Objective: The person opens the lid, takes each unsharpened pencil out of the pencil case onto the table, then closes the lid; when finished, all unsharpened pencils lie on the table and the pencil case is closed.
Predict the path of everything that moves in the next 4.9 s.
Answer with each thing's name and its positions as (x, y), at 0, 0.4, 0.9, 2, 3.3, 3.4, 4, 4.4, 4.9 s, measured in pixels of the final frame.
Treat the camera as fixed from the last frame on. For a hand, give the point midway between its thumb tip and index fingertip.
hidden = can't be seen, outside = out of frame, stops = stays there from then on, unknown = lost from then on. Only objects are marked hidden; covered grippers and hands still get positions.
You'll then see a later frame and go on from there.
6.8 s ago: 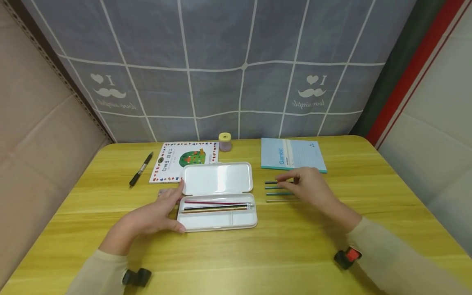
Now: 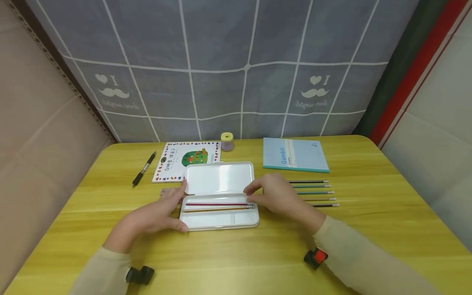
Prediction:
red pencil: (219, 204) (219, 204) (218, 205) (236, 199) (301, 212) (302, 213) (305, 213) stops
right hand: (245, 199) (240, 205) (239, 206) (263, 198) (326, 213) (327, 214) (328, 215) (327, 213) (299, 203)

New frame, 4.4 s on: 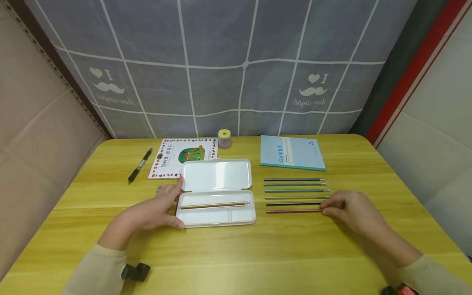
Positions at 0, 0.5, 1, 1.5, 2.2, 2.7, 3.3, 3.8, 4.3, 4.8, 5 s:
yellow pencil: (215, 205) (215, 205) (215, 205) (214, 206) (214, 205) (215, 205) (227, 198) (247, 204) (273, 210) (286, 213) (290, 215)
right hand: (322, 212) (296, 202) (254, 200) (237, 202) (236, 205) (235, 204) (251, 199) (272, 203) (297, 209) (311, 213) (315, 216)

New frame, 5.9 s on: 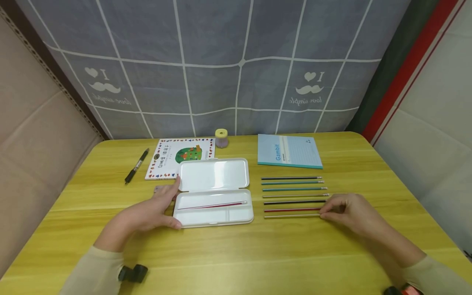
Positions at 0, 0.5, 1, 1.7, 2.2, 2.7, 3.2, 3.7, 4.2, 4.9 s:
red pencil: (212, 206) (212, 206) (212, 206) (212, 206) (212, 207) (211, 206) (210, 202) (229, 196) (256, 196) (288, 210)
right hand: (322, 217) (322, 218) (303, 210) (247, 202) (238, 203) (236, 204) (237, 201) (257, 195) (285, 198) (318, 214)

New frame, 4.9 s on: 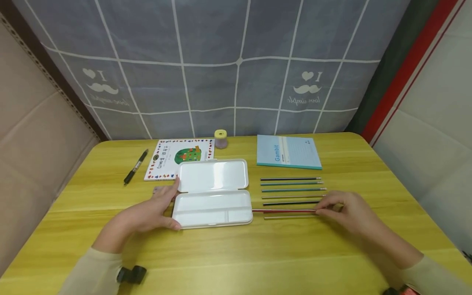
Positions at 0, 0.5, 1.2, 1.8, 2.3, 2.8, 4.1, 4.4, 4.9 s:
white pencil case with hinged lid: (213, 192) (213, 192) (213, 192) (213, 192) (213, 192) (213, 192) (212, 205) stops
red pencil: (287, 211) (299, 224) (300, 225) (301, 225) (301, 225) (301, 225) (301, 225) (301, 225) hidden
right hand: (317, 214) (330, 225) (330, 227) (330, 222) (279, 195) (241, 171) (246, 190) (248, 207) (249, 220)

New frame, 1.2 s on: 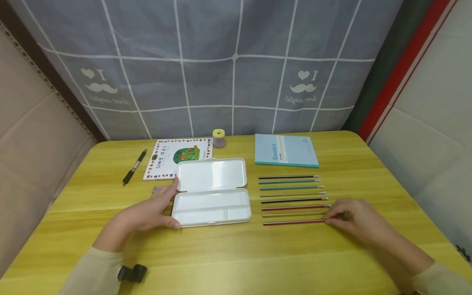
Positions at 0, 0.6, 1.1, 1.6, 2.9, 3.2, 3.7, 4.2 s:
white pencil case with hinged lid: (212, 191) (212, 191) (212, 191) (212, 191) (211, 204) stops
right hand: (327, 224) (327, 219) (277, 193) (240, 170) (245, 188) (247, 205) (247, 218) (247, 220)

